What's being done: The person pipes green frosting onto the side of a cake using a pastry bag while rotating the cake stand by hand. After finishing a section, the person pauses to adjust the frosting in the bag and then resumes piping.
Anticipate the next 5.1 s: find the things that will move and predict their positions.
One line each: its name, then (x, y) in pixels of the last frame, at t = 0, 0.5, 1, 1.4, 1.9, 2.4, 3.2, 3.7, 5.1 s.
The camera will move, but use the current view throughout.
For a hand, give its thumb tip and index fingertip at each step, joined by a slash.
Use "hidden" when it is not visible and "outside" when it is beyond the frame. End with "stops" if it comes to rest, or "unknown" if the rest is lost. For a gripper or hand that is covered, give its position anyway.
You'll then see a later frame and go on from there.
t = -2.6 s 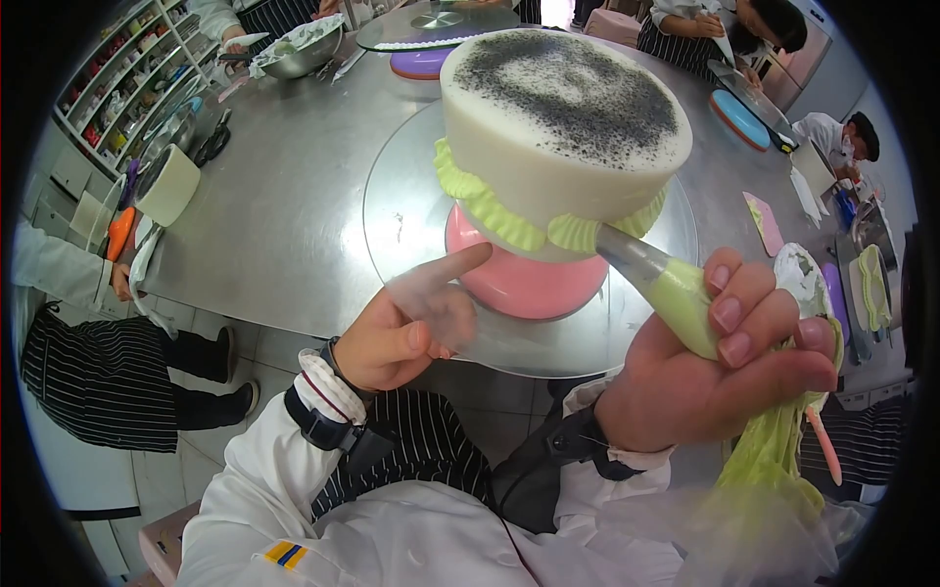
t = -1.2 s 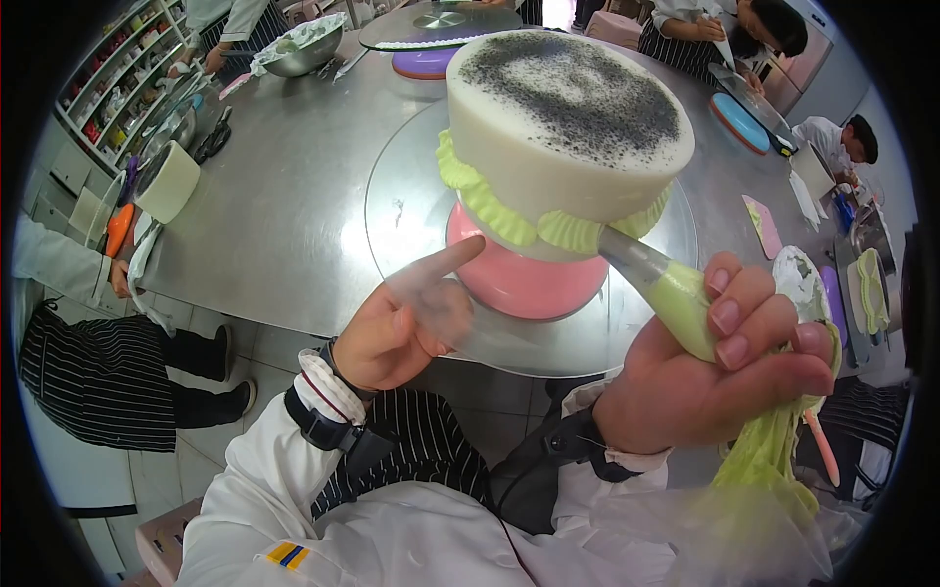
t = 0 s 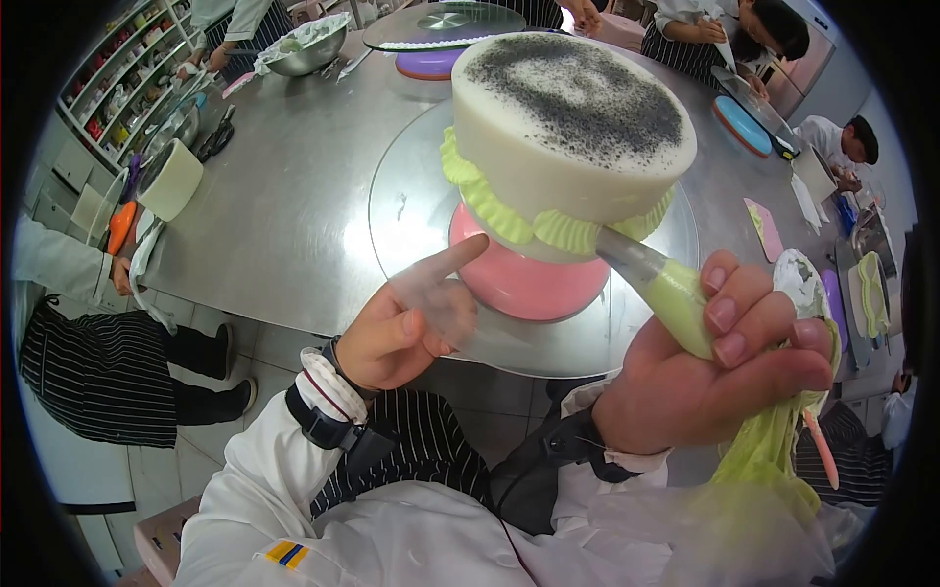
left hand: (413, 315)/(477, 248) (427, 332)/(479, 249) (421, 324)/(478, 247) (422, 319)/(480, 248) (414, 312)/(475, 245) (424, 330)/(476, 242) (418, 318)/(474, 241) (427, 332)/(477, 243) (426, 340)/(474, 241)

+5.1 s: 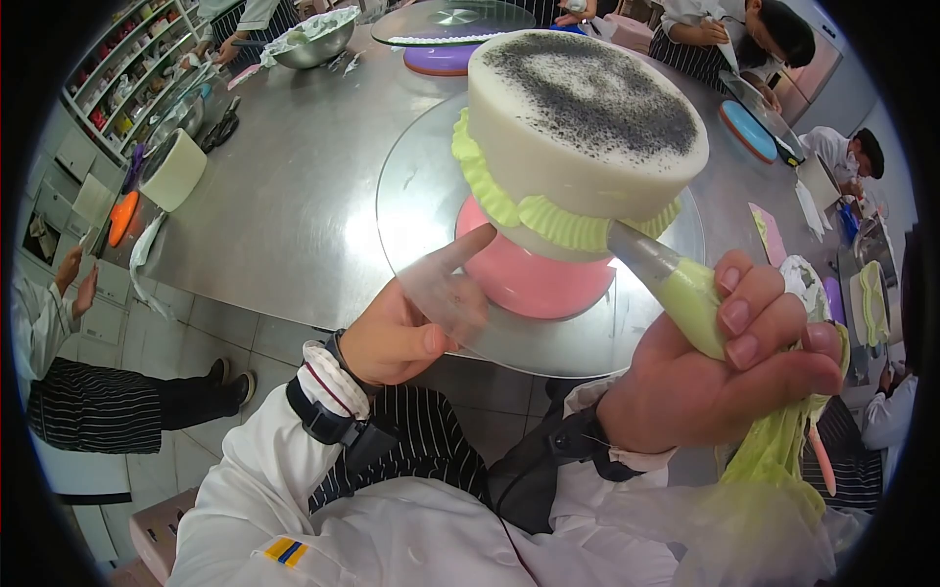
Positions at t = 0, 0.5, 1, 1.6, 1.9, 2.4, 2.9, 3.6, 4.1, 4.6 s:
left hand: (434, 337)/(482, 237) (431, 324)/(482, 237) (421, 317)/(479, 235) (438, 336)/(481, 232) (432, 336)/(482, 233) (434, 326)/(478, 230) (434, 323)/(478, 231) (428, 317)/(476, 231) (437, 332)/(479, 231) (433, 325)/(477, 231)

